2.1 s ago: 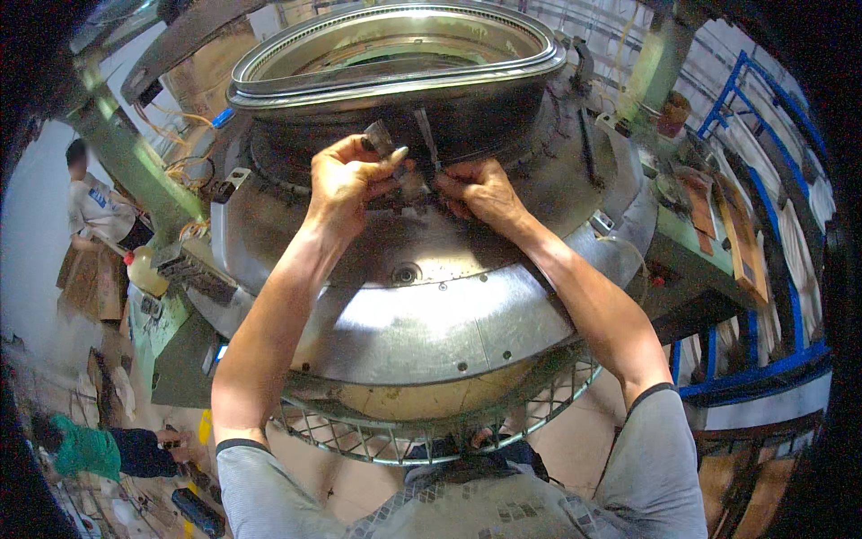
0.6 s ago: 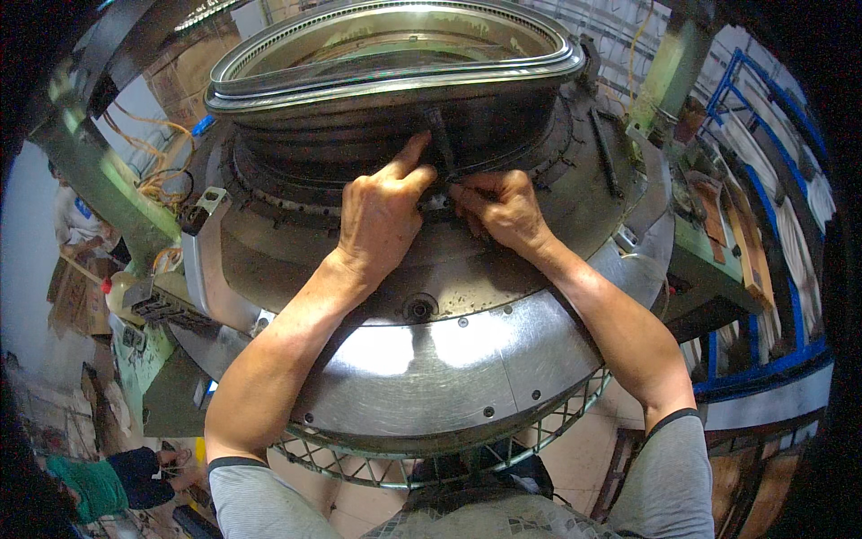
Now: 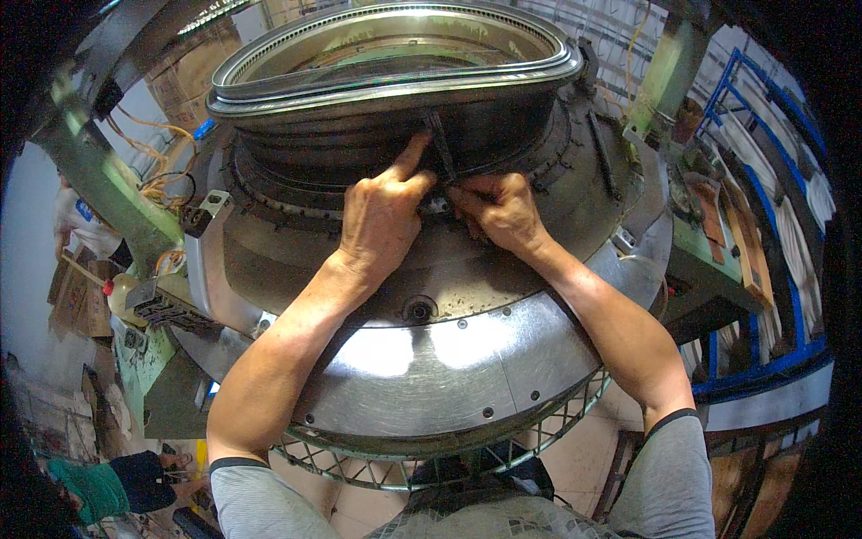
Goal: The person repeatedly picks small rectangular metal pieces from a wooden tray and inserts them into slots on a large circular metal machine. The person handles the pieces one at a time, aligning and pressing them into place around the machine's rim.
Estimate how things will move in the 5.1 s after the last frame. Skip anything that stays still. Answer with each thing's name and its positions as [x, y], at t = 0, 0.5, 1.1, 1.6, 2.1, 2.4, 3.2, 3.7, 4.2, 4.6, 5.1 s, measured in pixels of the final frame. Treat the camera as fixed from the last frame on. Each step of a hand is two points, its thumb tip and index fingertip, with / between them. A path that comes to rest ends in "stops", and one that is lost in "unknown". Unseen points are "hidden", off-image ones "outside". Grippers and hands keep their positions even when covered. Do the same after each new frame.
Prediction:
left hand: [405, 197]/[421, 185] [401, 199]/[423, 183] [401, 201]/[425, 185] [400, 198]/[426, 185] [402, 198]/[427, 187] [404, 198]/[427, 187] [405, 200]/[427, 189] [401, 189]/[427, 160] [396, 177]/[405, 167] [395, 173]/[396, 179] [391, 175]/[399, 171]
right hand: [454, 196]/[455, 201] [454, 196]/[455, 203] [454, 196]/[455, 197] [456, 196]/[456, 200] [457, 197]/[456, 200] [455, 191]/[458, 204] [454, 189]/[461, 206] [453, 198]/[455, 200] [447, 189]/[445, 185] [444, 156]/[455, 146] [432, 155]/[457, 170]

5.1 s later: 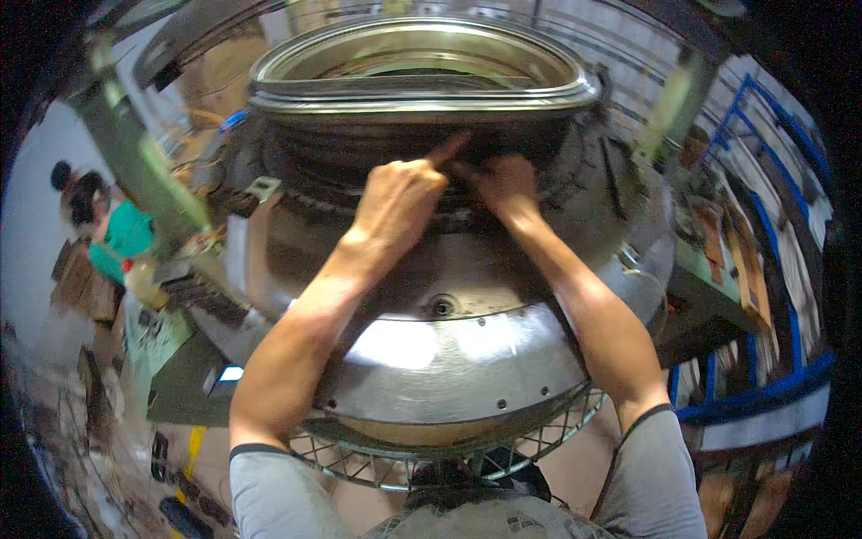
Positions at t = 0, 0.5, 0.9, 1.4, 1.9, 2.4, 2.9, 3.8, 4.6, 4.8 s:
thick bundle of flat metal needles: hidden [419, 146] [428, 150] [457, 174] [447, 163] [443, 152] hidden hidden hidden hidden
small bunch of thin metal needles: hidden hidden hidden hidden [467, 175] [489, 156] stops
left hand: [422, 182]/[428, 179] [428, 166]/[429, 149] [441, 171]/[438, 161] [456, 190]/[462, 187] [468, 183]/[462, 170] [459, 169]/[457, 159] [441, 199]/[457, 188] [445, 197]/[453, 198] [444, 198]/[460, 193] [444, 198]/[461, 193]
right hand: [457, 167]/[479, 183] [456, 171]/[441, 165] [455, 204]/[453, 195] [478, 232]/[470, 230] [480, 221]/[475, 223] [490, 201]/[487, 210] [490, 206]/[487, 210] [492, 207]/[486, 205] [491, 204]/[490, 208] [489, 202]/[491, 211]

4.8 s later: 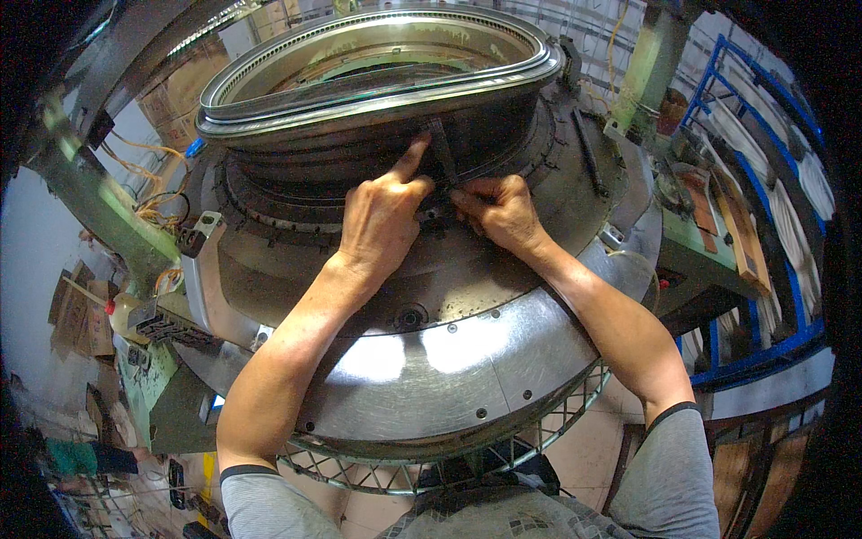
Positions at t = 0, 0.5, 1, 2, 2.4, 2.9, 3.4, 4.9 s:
left hand: [402, 199]/[420, 192] [404, 197]/[422, 190] [404, 196]/[422, 191] [404, 197]/[422, 196] [403, 199]/[426, 196] [405, 197]/[426, 194] [404, 197]/[424, 194] [403, 204]/[432, 167]
right hand: [453, 197]/[456, 206] [452, 192]/[460, 207] [455, 199]/[457, 202] [454, 194]/[459, 205] [455, 192]/[458, 201] [454, 193]/[458, 202] [455, 192]/[457, 200] [462, 223]/[459, 221]

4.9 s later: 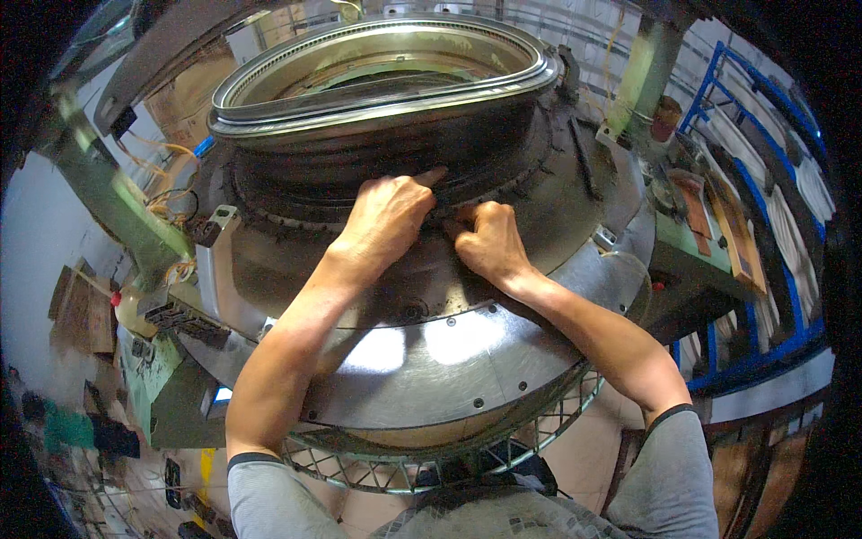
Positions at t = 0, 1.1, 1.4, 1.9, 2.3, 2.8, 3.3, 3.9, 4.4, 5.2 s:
thick bundle of flat metal needles: hidden hidden hidden [422, 155] [441, 156] [430, 161] [453, 178] hidden hidden hidden
left hand: [406, 206]/[434, 171] [372, 185]/[377, 185] [370, 188]/[385, 178] [442, 171]/[437, 161] [455, 174]/[450, 158] [448, 176]/[443, 163] [430, 177]/[443, 171] [426, 196]/[436, 193] stops
right hand: [461, 224]/[459, 223] [436, 160]/[426, 160] [439, 161]/[427, 158] [450, 210]/[447, 205] [463, 213]/[465, 225] [463, 212]/[464, 222] [465, 198]/[467, 206] stops

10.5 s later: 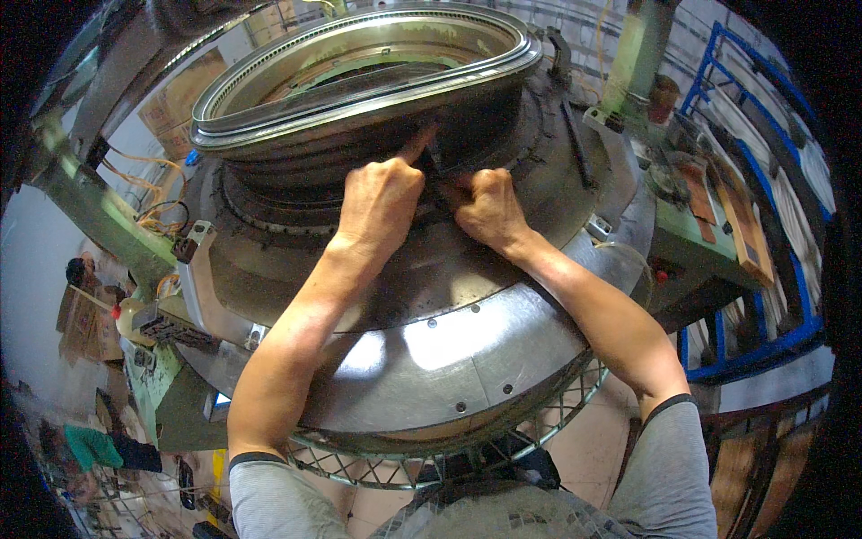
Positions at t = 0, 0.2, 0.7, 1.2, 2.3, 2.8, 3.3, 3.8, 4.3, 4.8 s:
thick bundle of flat metal needles: hidden hidden hidden hidden hidden hidden [389, 164] [428, 152] hidden hidden
left hand: [399, 185]/[409, 173] [407, 197]/[412, 192] [390, 171]/[420, 118] [380, 179]/[394, 155] [373, 177]/[415, 117] [372, 178]/[415, 127] [391, 174]/[396, 163] [443, 160]/[434, 157] [305, 183]/[299, 159] [306, 167]/[305, 152]
right hand: [457, 198]/[464, 196] [463, 216]/[466, 214] [423, 151]/[437, 150] [423, 159]/[457, 161] [433, 163]/[451, 164] [436, 148]/[423, 147] [428, 146]/[413, 145] [455, 205]/[454, 207] [459, 194]/[460, 200] [463, 187]/[463, 188]

